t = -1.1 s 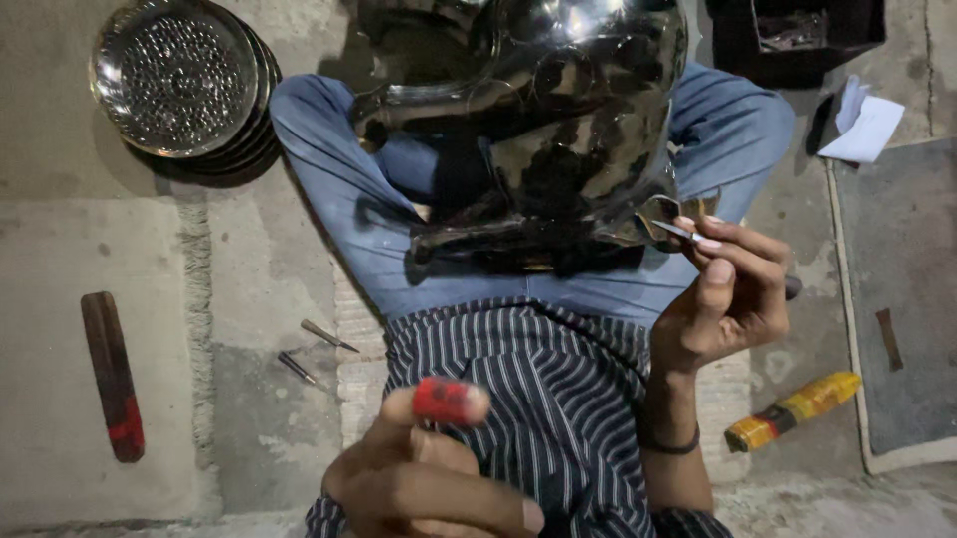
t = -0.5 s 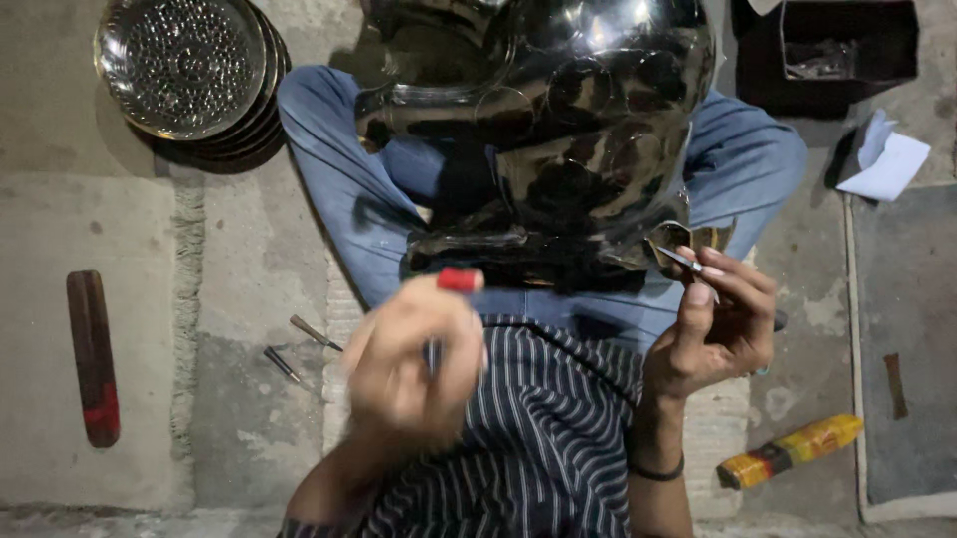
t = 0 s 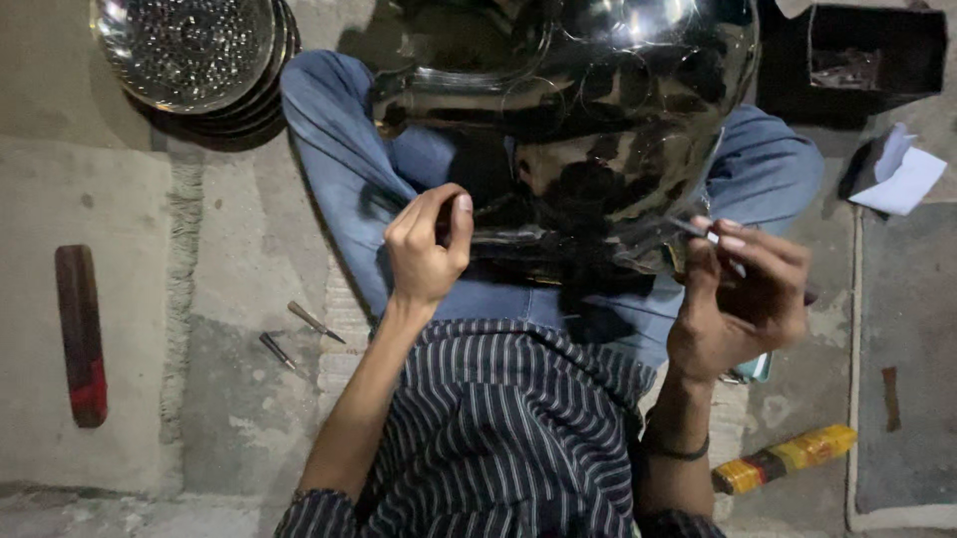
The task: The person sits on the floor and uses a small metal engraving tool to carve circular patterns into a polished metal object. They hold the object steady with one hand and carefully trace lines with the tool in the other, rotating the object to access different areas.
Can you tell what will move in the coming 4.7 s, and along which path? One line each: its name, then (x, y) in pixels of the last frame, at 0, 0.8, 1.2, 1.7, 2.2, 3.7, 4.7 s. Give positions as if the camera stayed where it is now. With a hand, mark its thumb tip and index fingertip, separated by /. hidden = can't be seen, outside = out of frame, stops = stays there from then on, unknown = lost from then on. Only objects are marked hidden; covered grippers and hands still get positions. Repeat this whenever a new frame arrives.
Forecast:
polished metal animal figure: (576, 127) (569, 141) (557, 140) stops
metal engraving tool with dark handle: (730, 248) (748, 225) (735, 229) (732, 228) (739, 228) stops
right hand: (707, 238)/(729, 244) (729, 212)/(746, 222) (716, 218)/(733, 225) (714, 220)/(730, 227) (721, 216)/(738, 224) (723, 227)/(735, 230) (724, 228)/(736, 230)

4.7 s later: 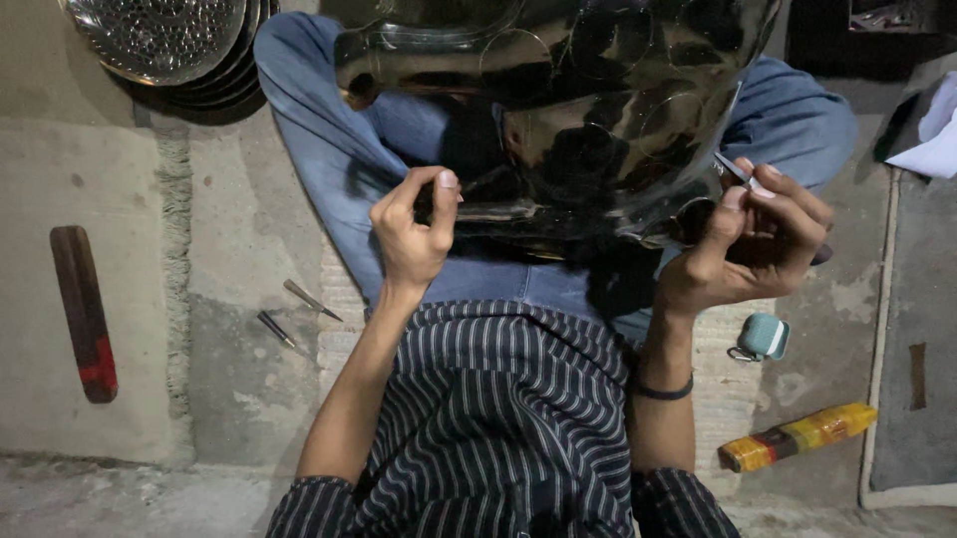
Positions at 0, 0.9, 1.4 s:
metal engraving tool with dark handle: (766, 197) (680, 169) (742, 171)
right hand: (746, 195)/(760, 197) (603, 184)/(624, 168) (670, 164)/(755, 133)

